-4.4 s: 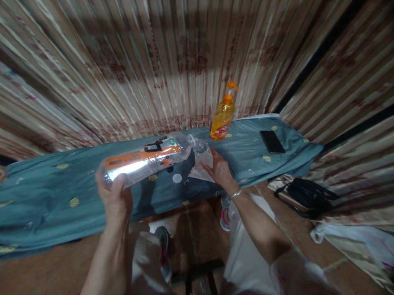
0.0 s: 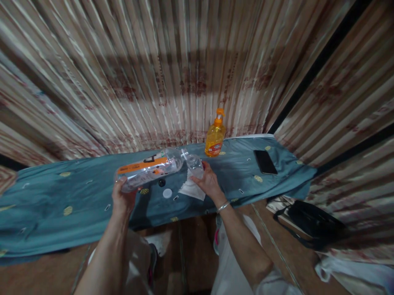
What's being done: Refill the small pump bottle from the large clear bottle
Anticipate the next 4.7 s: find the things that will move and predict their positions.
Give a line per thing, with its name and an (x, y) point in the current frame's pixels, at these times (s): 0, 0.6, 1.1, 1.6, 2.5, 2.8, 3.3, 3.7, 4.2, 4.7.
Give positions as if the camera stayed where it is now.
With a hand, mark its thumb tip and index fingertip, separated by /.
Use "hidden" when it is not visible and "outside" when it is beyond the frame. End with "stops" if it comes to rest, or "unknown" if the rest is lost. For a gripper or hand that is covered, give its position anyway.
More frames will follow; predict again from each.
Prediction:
large clear bottle with orange label: (150, 170) (149, 170) (144, 171) (143, 172) (139, 175) stops
left hand: (126, 177)/(127, 171) (125, 177)/(124, 170) (123, 180)/(120, 171) (122, 180)/(119, 172) (119, 183)/(116, 172) (118, 183)/(116, 172) (118, 186)/(112, 171) (118, 187)/(109, 177) stops

